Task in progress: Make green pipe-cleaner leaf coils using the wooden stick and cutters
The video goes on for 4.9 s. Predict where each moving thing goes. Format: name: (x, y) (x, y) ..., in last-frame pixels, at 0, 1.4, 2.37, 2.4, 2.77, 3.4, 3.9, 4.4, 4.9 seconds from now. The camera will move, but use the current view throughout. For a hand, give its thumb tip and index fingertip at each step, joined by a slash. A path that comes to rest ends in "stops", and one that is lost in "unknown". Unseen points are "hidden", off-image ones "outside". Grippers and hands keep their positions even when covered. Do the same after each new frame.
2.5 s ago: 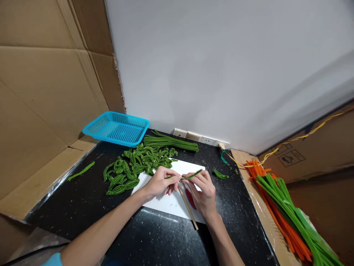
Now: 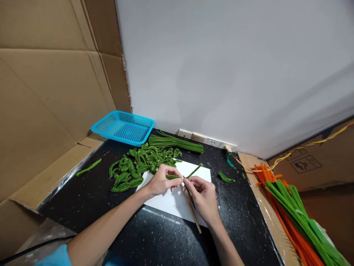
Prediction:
green pipe cleaner: (184, 179) (184, 179) (183, 181) (182, 182) (183, 179) (185, 182) (183, 184) (186, 189) (181, 177)
left hand: (187, 181)/(183, 183) (186, 179)/(182, 183) (186, 182)/(179, 187) (186, 182)/(179, 188) (187, 181)/(180, 186) (186, 184)/(186, 183) (184, 185)/(184, 187) (183, 188)/(184, 193) (182, 177)/(181, 177)
right hand: (185, 179)/(184, 187) (192, 185)/(183, 182) (187, 187)/(180, 186) (187, 187)/(180, 186) (188, 184)/(181, 183) (191, 185)/(184, 178) (188, 187)/(182, 186) (183, 188)/(189, 196) (191, 186)/(185, 177)

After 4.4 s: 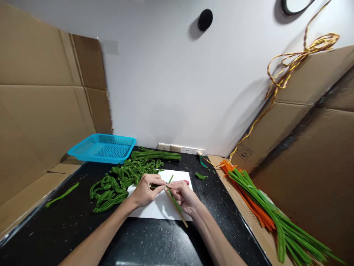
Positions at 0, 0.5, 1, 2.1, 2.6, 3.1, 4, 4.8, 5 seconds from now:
green pipe cleaner: (166, 185) (161, 177) (164, 182) (164, 183) (164, 183) (166, 180) (166, 177) stops
left hand: (164, 186)/(165, 192) (161, 176)/(161, 178) (164, 180)/(162, 185) (163, 184)/(163, 192) (165, 185)/(165, 189) (167, 179)/(164, 183) (167, 175)/(164, 178) stops
right hand: (163, 183)/(170, 192) (170, 183)/(165, 177) (171, 187)/(163, 180) (164, 183)/(167, 191) (165, 180)/(169, 189) (166, 178)/(167, 185) (166, 177)/(165, 179) (170, 176)/(168, 176) (167, 176)/(167, 178)

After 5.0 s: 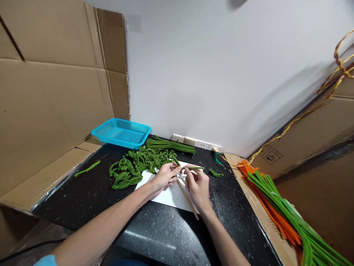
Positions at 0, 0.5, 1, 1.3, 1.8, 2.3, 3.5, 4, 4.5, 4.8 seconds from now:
green pipe cleaner: (182, 168) (183, 171) (182, 173) (182, 171) (193, 172) (187, 172) (183, 170) (184, 171) (184, 170) (183, 168)
left hand: (185, 166)/(182, 169) (186, 178)/(184, 179) (185, 184)/(183, 185) (185, 184)/(183, 185) (184, 174)/(182, 170) (188, 173)/(184, 175) (187, 173)/(183, 178) (184, 173)/(181, 180) (185, 172)/(182, 174) (186, 171)/(183, 172)
right hand: (185, 168)/(183, 170) (185, 169)/(183, 169) (184, 171)/(179, 172) (182, 172)/(179, 171) (196, 163)/(195, 164) (189, 166)/(188, 168) (185, 168)/(183, 171) (185, 170)/(186, 173) (186, 168)/(185, 171) (185, 168)/(184, 167)

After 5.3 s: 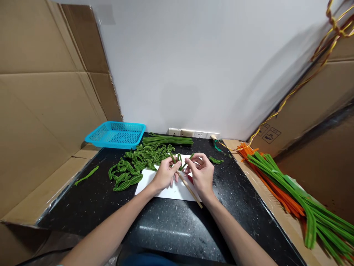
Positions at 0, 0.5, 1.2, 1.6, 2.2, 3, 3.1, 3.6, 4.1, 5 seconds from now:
left hand: (184, 162)/(180, 164) (181, 159)/(178, 161) (182, 162)/(179, 168) (182, 162)/(181, 164) (186, 165)/(182, 169) (185, 166)/(181, 168) (185, 165)/(180, 167) (183, 163)/(178, 173) (185, 164)/(183, 169) (180, 158)/(179, 164)
right hand: (187, 158)/(192, 160) (180, 162)/(181, 165) (181, 162)/(182, 161) (181, 162)/(183, 160) (182, 163)/(182, 161) (182, 165)/(181, 164) (181, 163)/(180, 162) (183, 161)/(183, 162) (184, 161)/(182, 160) (180, 167)/(179, 161)

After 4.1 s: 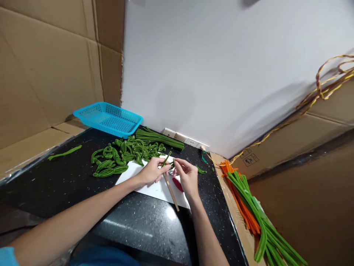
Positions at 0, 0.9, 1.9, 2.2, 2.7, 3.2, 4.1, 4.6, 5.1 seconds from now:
left hand: (176, 166)/(172, 169) (173, 158)/(169, 163) (174, 165)/(172, 168) (171, 167)/(170, 169) (175, 165)/(170, 167) (175, 168)/(171, 170) (177, 173)/(173, 176) (175, 164)/(170, 168) (173, 161)/(170, 164)
right hand: (175, 162)/(173, 160) (170, 166)/(170, 161) (173, 163)/(171, 165) (169, 164)/(170, 168) (174, 161)/(173, 166) (172, 162)/(172, 167) (175, 162)/(170, 161) (173, 162)/(171, 164) (173, 165)/(169, 162)

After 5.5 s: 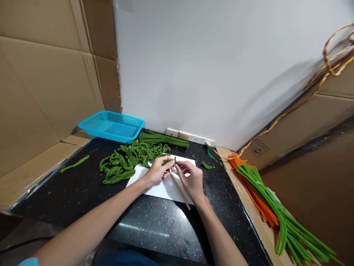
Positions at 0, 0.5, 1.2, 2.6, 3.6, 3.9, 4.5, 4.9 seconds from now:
green pipe cleaner: (170, 161) (171, 162) (172, 161) (170, 164) (169, 167) (166, 166) (168, 173) (170, 171)
left hand: (178, 160)/(175, 164) (179, 161)/(173, 166) (179, 161)/(174, 165) (179, 165)/(174, 168) (179, 168)/(171, 174) (177, 170)/(171, 176) (171, 173)/(165, 179) (174, 170)/(168, 175)
right hand: (177, 166)/(174, 164) (178, 166)/(175, 169) (175, 164)/(176, 165) (175, 170)/(173, 162) (178, 170)/(173, 169) (176, 172)/(173, 172) (170, 174)/(168, 177) (172, 173)/(171, 176)

